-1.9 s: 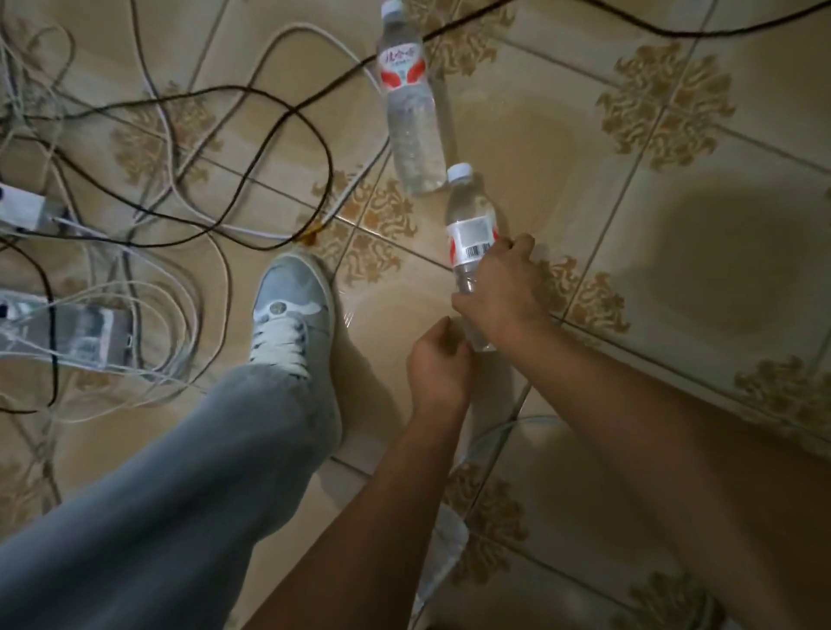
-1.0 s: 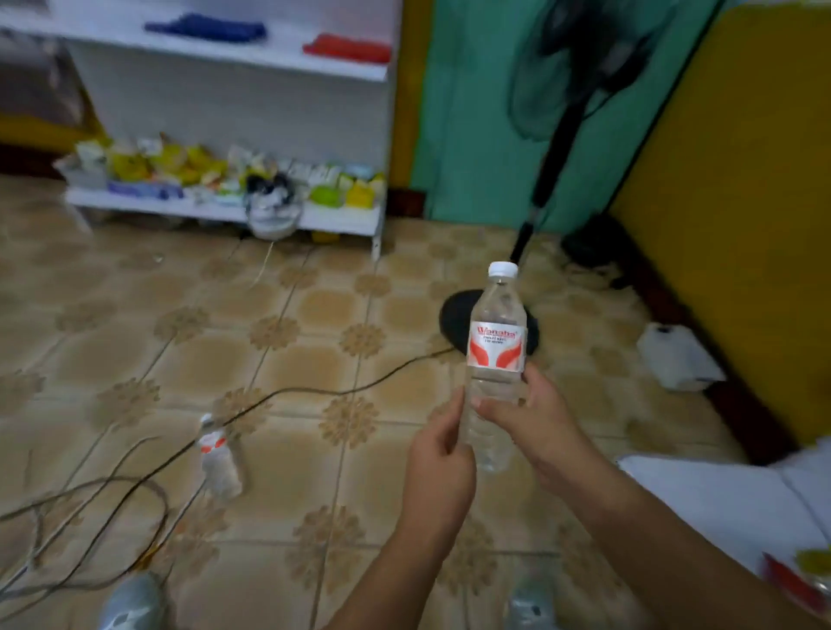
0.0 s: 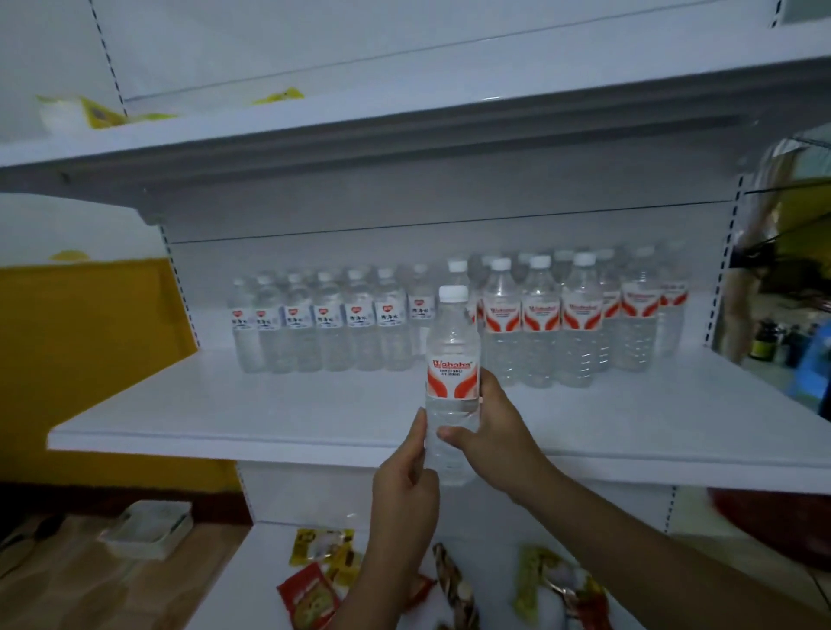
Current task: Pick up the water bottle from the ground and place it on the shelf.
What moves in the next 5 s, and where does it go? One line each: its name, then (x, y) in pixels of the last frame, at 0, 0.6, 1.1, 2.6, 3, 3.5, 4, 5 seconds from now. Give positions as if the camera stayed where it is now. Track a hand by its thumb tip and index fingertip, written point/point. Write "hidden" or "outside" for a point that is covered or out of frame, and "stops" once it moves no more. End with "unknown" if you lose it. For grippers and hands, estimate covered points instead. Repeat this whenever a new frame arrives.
clear water bottle with red and white label: (453, 387) (399, 340) (407, 324) (467, 339) (566, 352) (697, 351) (625, 319) hidden
left hand: (422, 477)/(428, 409) (410, 416)/(391, 390) (398, 415)/(380, 391) (450, 445)/(441, 445) (557, 414)/(547, 385) (686, 428)/(669, 393) (542, 427)/(524, 395) outside
right hand: (433, 429)/(451, 372) (395, 371)/(413, 335) (414, 356)/(428, 331) (464, 376)/(479, 345) (551, 387)/(566, 359) (680, 390)/(688, 360) (617, 359)/(621, 335) outside

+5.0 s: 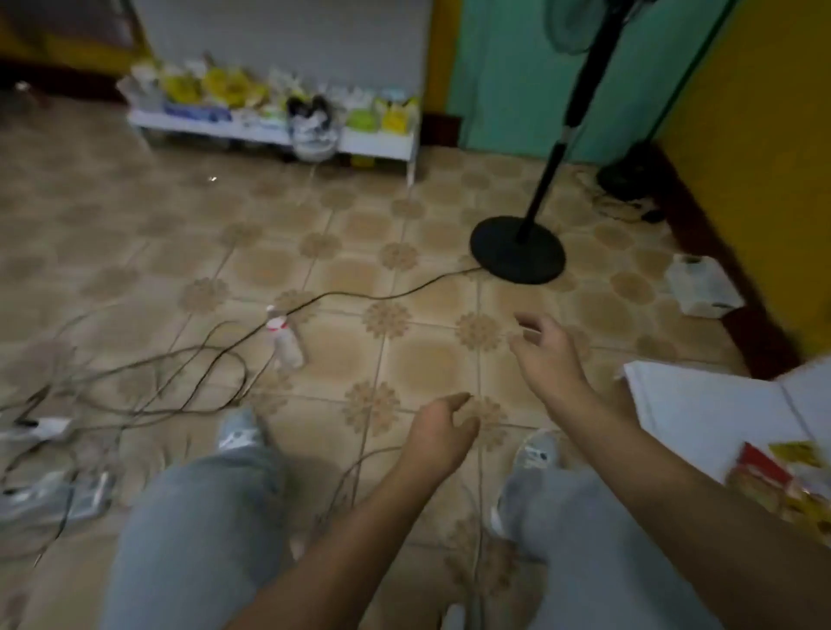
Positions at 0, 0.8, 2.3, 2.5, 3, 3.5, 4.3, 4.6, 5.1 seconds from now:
left hand: (480, 414)/(468, 389) (278, 351)/(283, 347) unknown
right hand: (511, 332)/(514, 313) (266, 338)/(280, 331) unknown

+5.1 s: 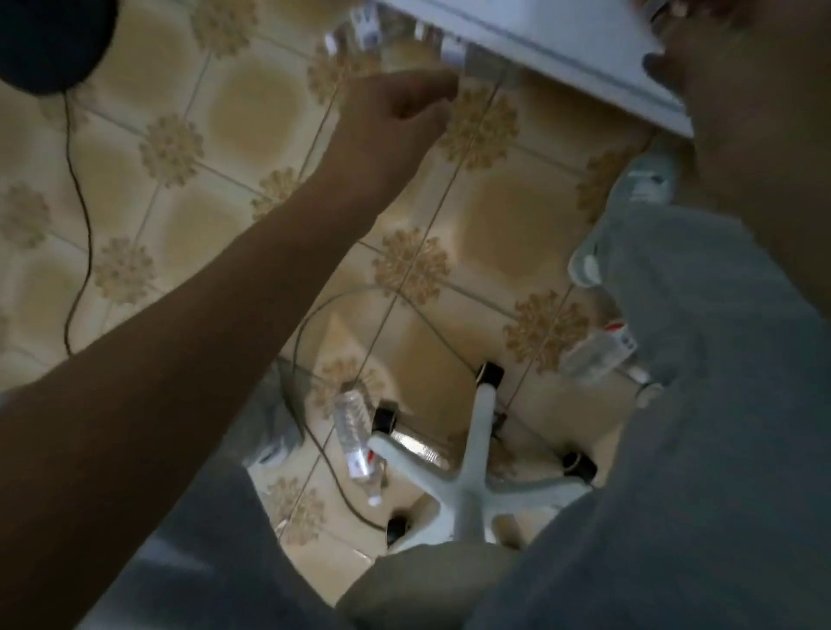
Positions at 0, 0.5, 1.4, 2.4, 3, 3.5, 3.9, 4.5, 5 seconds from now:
clear water bottle with red and white label: (357, 442) (357, 442) (320, 421) hidden hidden hidden hidden hidden hidden
left hand: (442, 111)/(452, 87) (332, 303)/(332, 283) (283, 452)/(279, 433) unknown

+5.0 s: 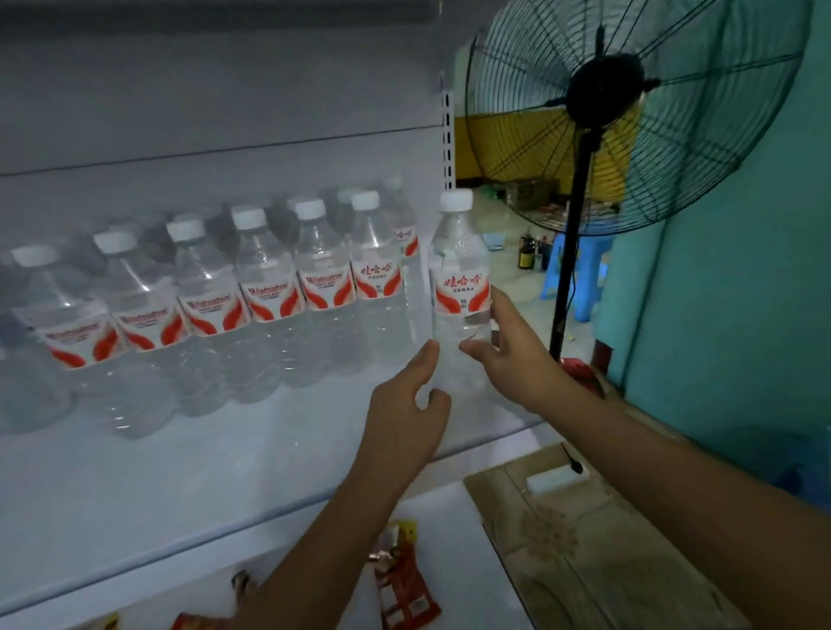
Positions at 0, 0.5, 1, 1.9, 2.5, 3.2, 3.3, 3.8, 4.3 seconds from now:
clear water bottle with red and white label: (462, 301) (416, 258) (416, 270) stops
left hand: (439, 385)/(434, 336) (444, 399)/(434, 362) (411, 432)/(394, 387) unknown
right hand: (462, 340)/(467, 286) (411, 292)/(418, 257) (438, 341)/(452, 307) unknown

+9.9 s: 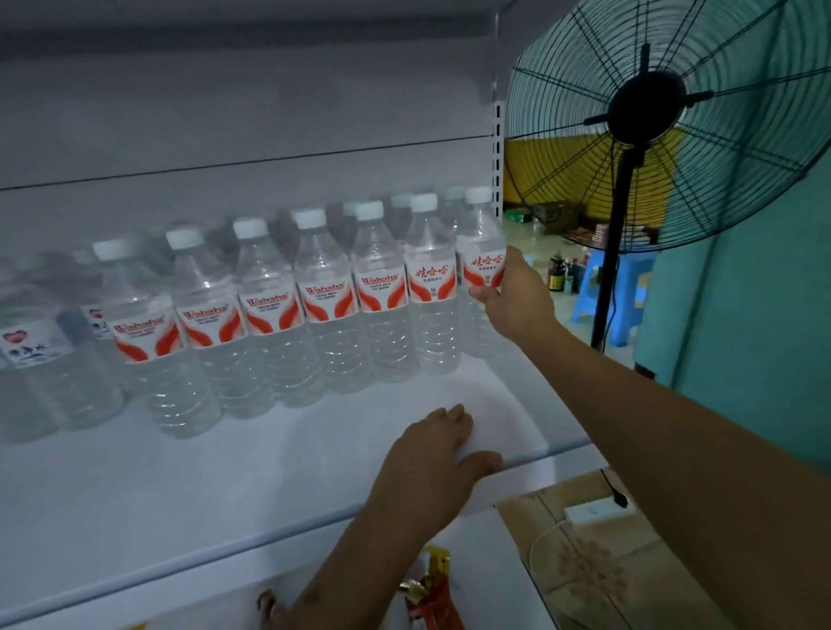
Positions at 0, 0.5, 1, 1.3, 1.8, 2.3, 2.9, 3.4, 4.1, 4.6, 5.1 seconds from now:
left hand: (501, 444)/(475, 407) (421, 496)/(400, 451) unknown
right hand: (469, 289)/(487, 263) (514, 397)/(546, 346) unknown

